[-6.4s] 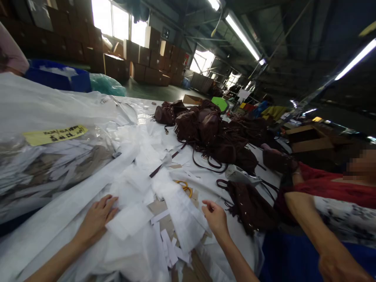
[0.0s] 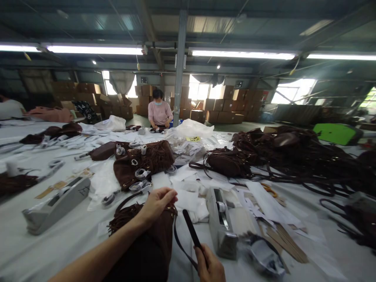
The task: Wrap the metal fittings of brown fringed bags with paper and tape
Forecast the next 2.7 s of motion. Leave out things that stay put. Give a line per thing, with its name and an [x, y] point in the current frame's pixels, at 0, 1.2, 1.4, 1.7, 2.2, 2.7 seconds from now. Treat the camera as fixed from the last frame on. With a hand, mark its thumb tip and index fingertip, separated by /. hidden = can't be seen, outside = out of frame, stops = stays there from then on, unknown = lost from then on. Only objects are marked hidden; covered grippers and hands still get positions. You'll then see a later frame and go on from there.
brown fringed bag with long strap: [147, 244] [153, 228] [154, 225] [134, 253] outside outside
long translucent white paper sleeve: hidden [182, 172] [183, 180] [160, 209] [145, 222] [163, 227]
left hand: [175, 192]/[178, 197] [178, 171]/[176, 176] [180, 177]/[177, 184] [164, 197]/[156, 209] [119, 224]/[137, 211] [144, 240]/[145, 257]

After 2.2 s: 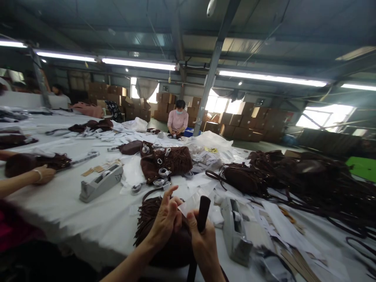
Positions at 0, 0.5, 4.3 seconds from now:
brown fringed bag with long strap: [167, 239] [158, 237] [158, 235]
long translucent white paper sleeve: [189, 205] [204, 212] [201, 225]
left hand: [175, 202]/[181, 197] [191, 217]/[187, 230] [222, 263]/[214, 278]
right hand: [189, 212]/[187, 220] [191, 227]/[189, 237] outside

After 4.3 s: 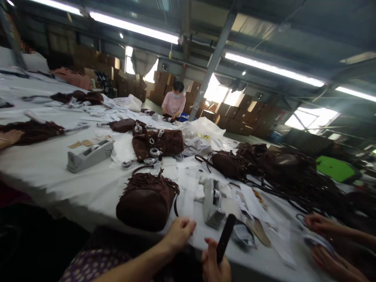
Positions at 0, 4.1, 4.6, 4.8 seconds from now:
brown fringed bag with long strap: [147, 201] [145, 207] [136, 202] [133, 199]
long translucent white paper sleeve: [187, 196] [202, 194] [161, 202] [141, 206]
left hand: [200, 223]/[192, 234] [192, 140]/[198, 139] unknown

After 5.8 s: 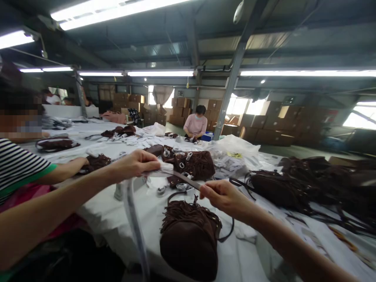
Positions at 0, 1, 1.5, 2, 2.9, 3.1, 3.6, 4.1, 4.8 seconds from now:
brown fringed bag with long strap: [190, 239] [194, 205] [195, 215] [199, 221] [204, 223] [199, 225] [203, 227] [200, 224] [201, 231]
long translucent white paper sleeve: [134, 200] [152, 179] [173, 191] [173, 208] [188, 201] [175, 198] [190, 205] [187, 197] [182, 208]
left hand: [167, 171]/[158, 179] [194, 161]/[184, 165] [155, 192]/[156, 194] unknown
right hand: [201, 182]/[206, 198] [193, 158]/[197, 171] [220, 178]/[231, 190] [192, 181]/[205, 188] [213, 193]/[212, 202] [216, 205]/[216, 214] [216, 199]/[214, 208] [217, 207]/[211, 208] [208, 206]/[210, 217]

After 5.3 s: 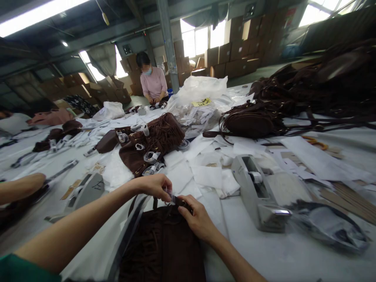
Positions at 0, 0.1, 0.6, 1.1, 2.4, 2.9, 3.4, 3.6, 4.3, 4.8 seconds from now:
brown fringed bag with long strap: [164, 247] [164, 247] [165, 249] [162, 253] hidden outside hidden outside outside hidden
long translucent white paper sleeve: [130, 223] [130, 227] [132, 232] [132, 236] hidden outside hidden hidden outside hidden
left hand: [170, 201]/[169, 197] [175, 202]/[173, 201] [182, 204]/[185, 187] [181, 197]/[184, 180] unknown
right hand: [179, 207]/[175, 199] [180, 206]/[175, 195] [183, 196]/[182, 200] [181, 191]/[179, 193] unknown

